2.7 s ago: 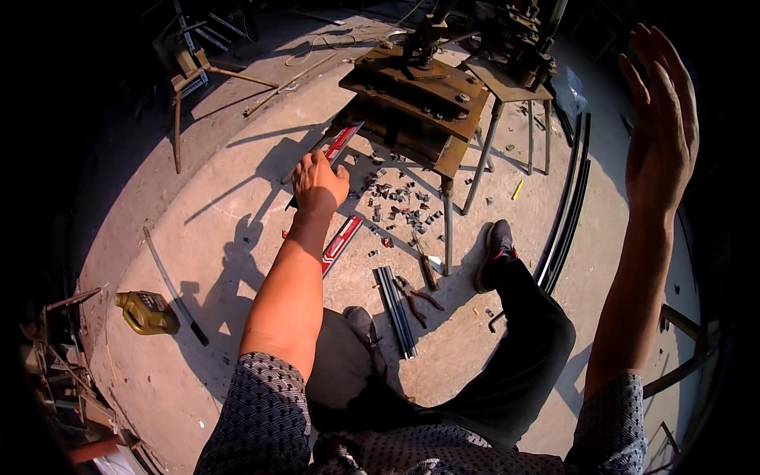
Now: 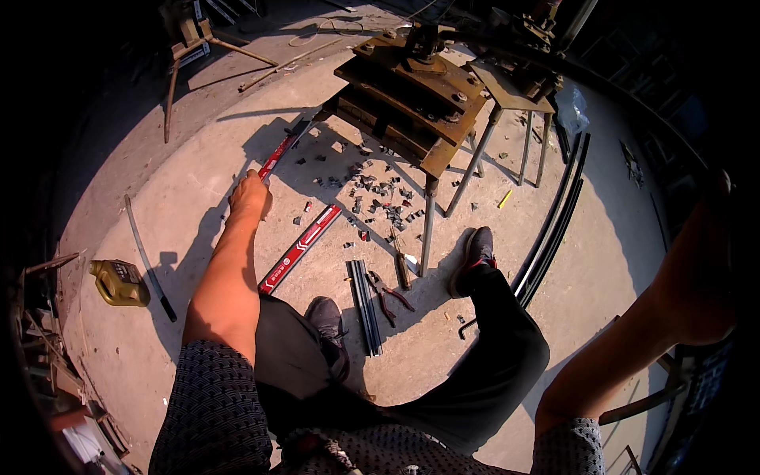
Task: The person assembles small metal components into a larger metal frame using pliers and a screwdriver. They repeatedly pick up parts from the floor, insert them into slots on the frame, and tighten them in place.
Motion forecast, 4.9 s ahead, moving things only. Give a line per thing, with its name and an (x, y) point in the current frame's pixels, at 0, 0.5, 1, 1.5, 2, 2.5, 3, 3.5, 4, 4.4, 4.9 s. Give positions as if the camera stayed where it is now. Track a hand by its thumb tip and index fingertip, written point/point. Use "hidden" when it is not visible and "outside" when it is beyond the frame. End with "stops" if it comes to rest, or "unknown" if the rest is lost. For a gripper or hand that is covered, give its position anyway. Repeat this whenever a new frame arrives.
short red and grey metal profile: (272, 160) (257, 144) (278, 146) (290, 169) (290, 221) (308, 273) (306, 282) (312, 284) stops
long metal press lever: (606, 90) (546, 130) outside hidden hidden hidden hidden hidden hidden hidden hidden
screwdriver: (400, 261) (400, 261) (400, 261) (400, 261) (400, 261) (400, 261) (400, 261) (402, 252) (376, 187) (374, 161) (376, 157)
left hand: (267, 180)/(255, 177) (258, 164)/(249, 168) (271, 168)/(262, 170) (280, 186)/(272, 193) (280, 230)/(270, 234) (296, 288)/(291, 286) (299, 303)/(290, 296) (301, 301)/(291, 291) (301, 288)/(293, 278) (298, 289)/(293, 279) (296, 298)/(292, 286)

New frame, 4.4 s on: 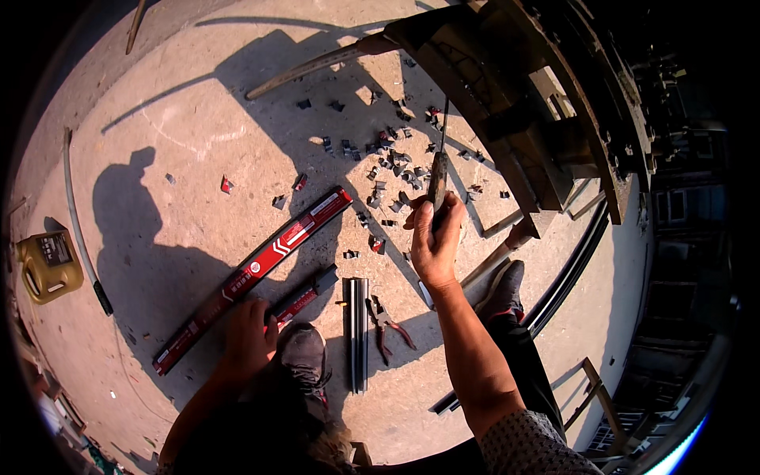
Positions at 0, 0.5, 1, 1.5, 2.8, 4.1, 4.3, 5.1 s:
screwdriver: (439, 164) (440, 156) (435, 137) (421, 129) (422, 121) hidden hidden hidden
left hand: (273, 321)/(266, 305) (269, 327)/(264, 310) (268, 330)/(263, 313) (266, 330)/(261, 314) (264, 332)/(260, 317) (266, 334)/(262, 319) (261, 336)/(257, 321) (267, 334)/(263, 319)
right hand: (425, 205)/(433, 196) (419, 192)/(426, 181) (422, 172)/(433, 153) (403, 154)/(410, 144) (402, 135)/(405, 128) (412, 90)/(417, 78) (408, 88)/(409, 72) (390, 96)/(392, 88)

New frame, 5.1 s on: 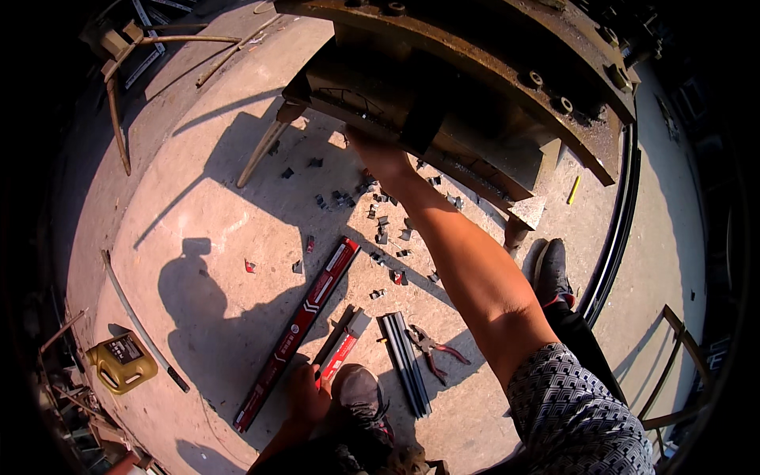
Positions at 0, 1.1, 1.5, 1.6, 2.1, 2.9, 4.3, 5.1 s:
screwdriver: hidden hidden (444, 305) (456, 317) (448, 323) stops
red-handled pliers: (432, 350) (432, 350) (432, 350) (432, 350) (434, 347) (431, 343) (464, 420) (463, 434)
left hand: (325, 380)/(318, 368) (325, 376)/(318, 363) (327, 375)/(318, 361) (329, 375)/(320, 360) (328, 374)/(319, 359) (341, 377)/(338, 363) (402, 388)/(404, 373) (375, 401)/(376, 387)
right hand: (355, 139)/(356, 130) (378, 162)/(380, 167) (443, 319)/(454, 319) (454, 338)/(467, 330) (436, 380)/(445, 368) (444, 369)/(447, 362) (465, 445)/(469, 438) (463, 464)/(462, 457)

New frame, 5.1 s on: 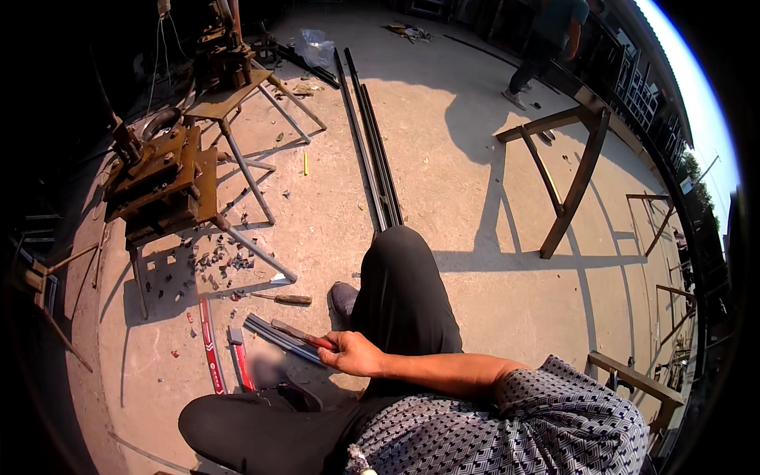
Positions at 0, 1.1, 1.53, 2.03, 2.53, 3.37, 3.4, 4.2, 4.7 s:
short red and grey metal profile: (242, 366) (247, 367) (242, 354) (227, 355) stops
red-handled pliers: (304, 336) (287, 335) (261, 310) (204, 277) (197, 272) (195, 258) (194, 259) (189, 257) (187, 256)
left hand: (292, 381)/(288, 373) (292, 430)/(290, 427) (254, 429)/(249, 422) (177, 317)/(186, 316) (206, 283)/(208, 281) (186, 265)/(186, 266) (185, 265)/(186, 266) (176, 255)/(174, 252) (173, 252)/(173, 250)
right hand: (320, 353)/(328, 353) (295, 347)/(310, 353) (271, 327)/(286, 329) (211, 297)/(216, 301) (195, 280)/(196, 283) (192, 267)/(191, 270) (191, 267)/(191, 270) (181, 261)/(181, 258) (181, 255)/(180, 256)

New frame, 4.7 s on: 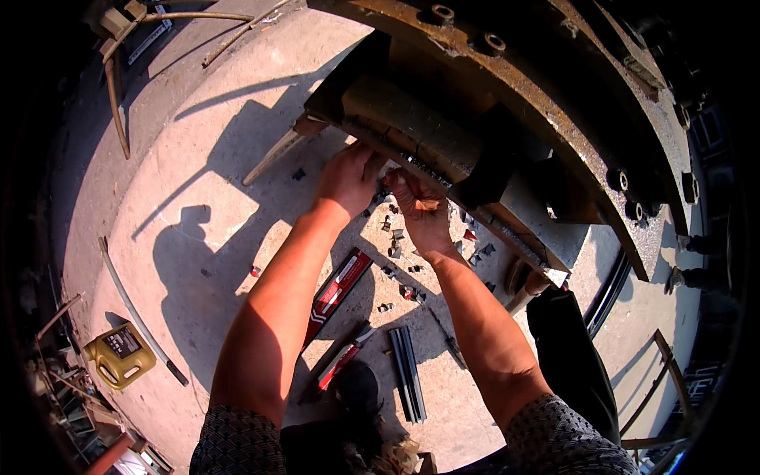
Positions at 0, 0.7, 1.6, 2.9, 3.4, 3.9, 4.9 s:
red-handled pliers: (395, 178) (400, 179) (417, 170) hidden hidden (398, 184) (417, 199)
left hand: (382, 156)/(382, 148) (384, 158)/(387, 155) (398, 159)/(397, 153) (385, 147)/(392, 146) (388, 155)/(391, 153) (390, 155)/(392, 155) (402, 163)/(406, 167)
right hand: (396, 180)/(390, 175) (414, 183)/(412, 171) (411, 181)/(409, 169) (417, 176)/(415, 151) (392, 172)/(397, 150) (401, 182)/(395, 169) (424, 194)/(425, 182)

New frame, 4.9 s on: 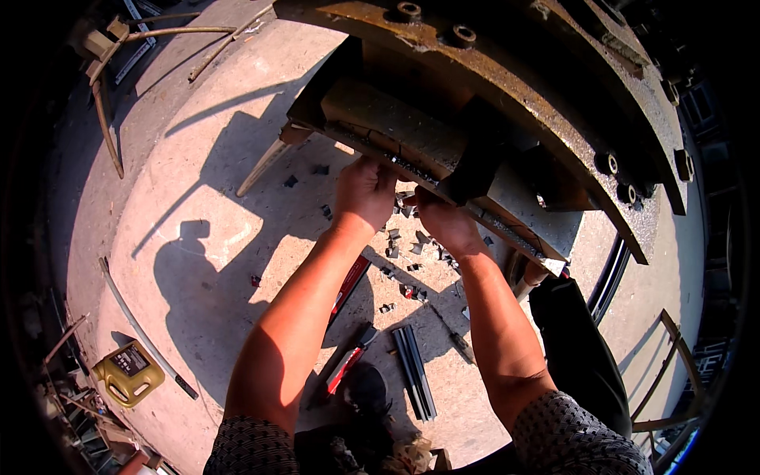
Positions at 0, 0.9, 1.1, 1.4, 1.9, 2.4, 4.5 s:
right hand: (417, 193)/(417, 180) (444, 149)/(413, 137) (407, 162)/(399, 144) (396, 183)/(397, 158) (417, 183)/(417, 158) (464, 160)/(430, 148) (412, 172)/(416, 148)

